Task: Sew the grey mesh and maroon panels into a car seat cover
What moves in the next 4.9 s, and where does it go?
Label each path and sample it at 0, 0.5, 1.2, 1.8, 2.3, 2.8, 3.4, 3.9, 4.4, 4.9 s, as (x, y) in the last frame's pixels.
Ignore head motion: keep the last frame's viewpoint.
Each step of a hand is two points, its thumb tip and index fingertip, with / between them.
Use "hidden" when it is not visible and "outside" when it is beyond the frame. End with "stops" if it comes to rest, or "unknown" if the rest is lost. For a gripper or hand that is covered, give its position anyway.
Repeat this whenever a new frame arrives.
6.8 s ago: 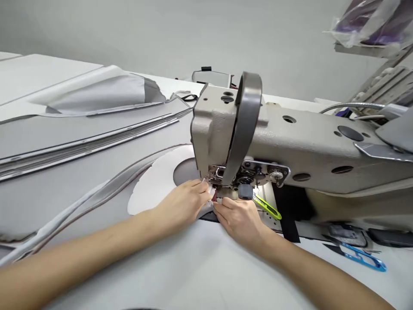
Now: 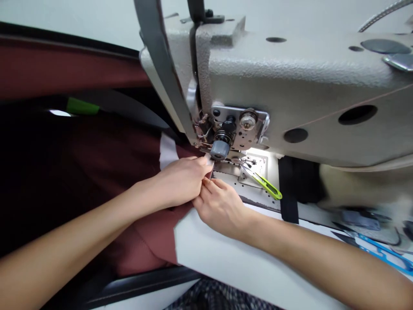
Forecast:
grey mesh and maroon seat cover: (90, 159) (88, 168) (89, 198) (107, 194) (117, 188) (114, 186) (115, 183) (119, 183) (116, 182) (118, 177)
left hand: (200, 177)/(205, 180) (201, 174)/(208, 180) (196, 175)/(211, 170) (201, 172)/(210, 177) (203, 168)/(208, 172) (202, 164)/(208, 170) (202, 155)/(206, 158) (204, 165)/(204, 172) (205, 160)/(204, 165) (204, 166)/(204, 171)
right hand: (198, 199)/(195, 200) (197, 195)/(194, 193) (187, 207)/(180, 202) (191, 210)/(186, 192) (201, 195)/(194, 178) (199, 202)/(193, 190) (203, 190)/(198, 182) (201, 194)/(198, 188) (206, 188)/(201, 184) (211, 195)/(201, 188)

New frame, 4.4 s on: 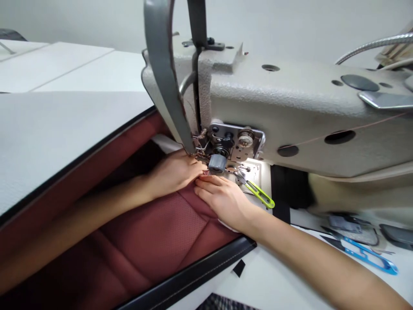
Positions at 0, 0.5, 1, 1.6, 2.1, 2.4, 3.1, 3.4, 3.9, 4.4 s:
grey mesh and maroon seat cover: (106, 194) (109, 189) (110, 198) (110, 194) (114, 192) (113, 191) (109, 189) (116, 174) (95, 169) (102, 160)
left hand: (201, 169)/(200, 173) (200, 175)/(199, 179) (199, 174)/(206, 175) (197, 170)/(204, 175) (194, 175)/(202, 178) (197, 175)/(207, 175) (199, 178)/(206, 176) (196, 173)/(207, 172) stops
right hand: (201, 197)/(197, 193) (206, 204)/(196, 197) (221, 197)/(204, 197) (226, 193)/(206, 193) (227, 186)/(209, 187) (224, 188)/(209, 186) (224, 184)/(212, 182) (218, 192)/(208, 182) (216, 191)/(209, 185) (220, 189)/(208, 181)

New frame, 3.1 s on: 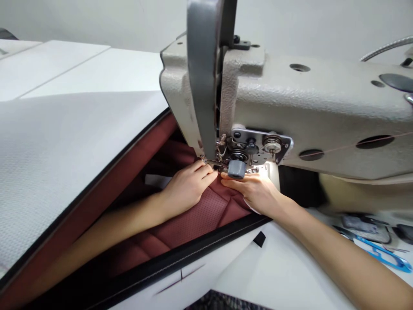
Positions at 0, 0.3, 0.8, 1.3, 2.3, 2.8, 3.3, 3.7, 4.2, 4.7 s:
grey mesh and maroon seat cover: (119, 194) (126, 178) (104, 174) (110, 164) (117, 154) (122, 147) (128, 136) (120, 135) (126, 133) (128, 130)
left hand: (208, 179)/(215, 176) (206, 174)/(216, 173) (205, 179)/(211, 181) (204, 176)/(213, 176) (202, 180)/(209, 184) (205, 184)/(213, 183) (203, 172)/(211, 176) (201, 176)/(206, 180) (199, 178)/(207, 182) (200, 178)/(209, 183)
right hand: (234, 184)/(221, 183) (227, 193)/(216, 182) (226, 192)/(218, 185) (229, 190)/(217, 182) (209, 206)/(200, 195) (210, 201)/(204, 195) (210, 200)/(202, 195) (200, 215)/(196, 196) (208, 205)/(203, 186) (208, 205)/(202, 190)

